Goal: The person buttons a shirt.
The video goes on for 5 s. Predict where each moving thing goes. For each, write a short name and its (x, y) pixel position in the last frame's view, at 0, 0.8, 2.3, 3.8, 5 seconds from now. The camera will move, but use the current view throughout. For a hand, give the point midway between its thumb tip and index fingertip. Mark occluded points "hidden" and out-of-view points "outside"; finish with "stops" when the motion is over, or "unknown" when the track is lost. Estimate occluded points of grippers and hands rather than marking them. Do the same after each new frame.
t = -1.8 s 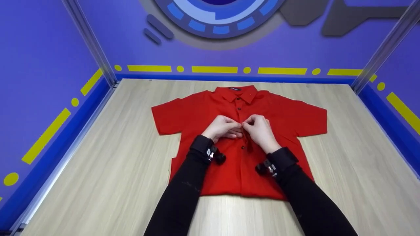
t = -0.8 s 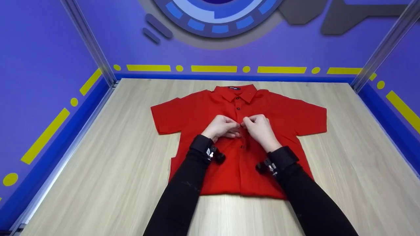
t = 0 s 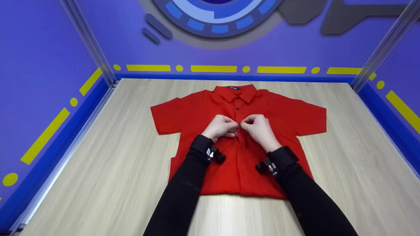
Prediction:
red short-sleeved shirt: (239, 138) (239, 138) (240, 138) (237, 132) (237, 127)

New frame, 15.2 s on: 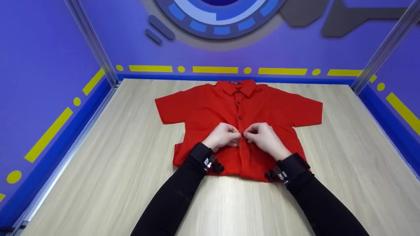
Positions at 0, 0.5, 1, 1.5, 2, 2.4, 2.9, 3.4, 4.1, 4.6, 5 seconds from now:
left hand: (243, 140) (243, 139) (243, 139) (244, 140) (244, 139) (245, 138) (243, 140) (241, 133) (245, 142) (243, 149) (244, 157)
right hand: (247, 137) (246, 135) (246, 136) (247, 136) (248, 137) (249, 136) (249, 138) (247, 136) (246, 153) (249, 154) (250, 154)

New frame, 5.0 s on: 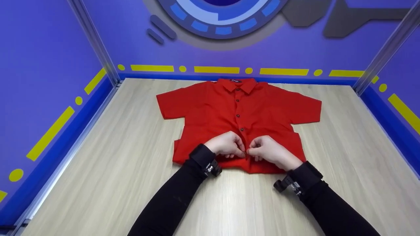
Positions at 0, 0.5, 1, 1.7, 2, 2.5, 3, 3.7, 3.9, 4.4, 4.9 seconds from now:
left hand: (245, 157) (246, 145) (248, 140) (249, 141) stops
right hand: (251, 155) (256, 147) (255, 144) stops

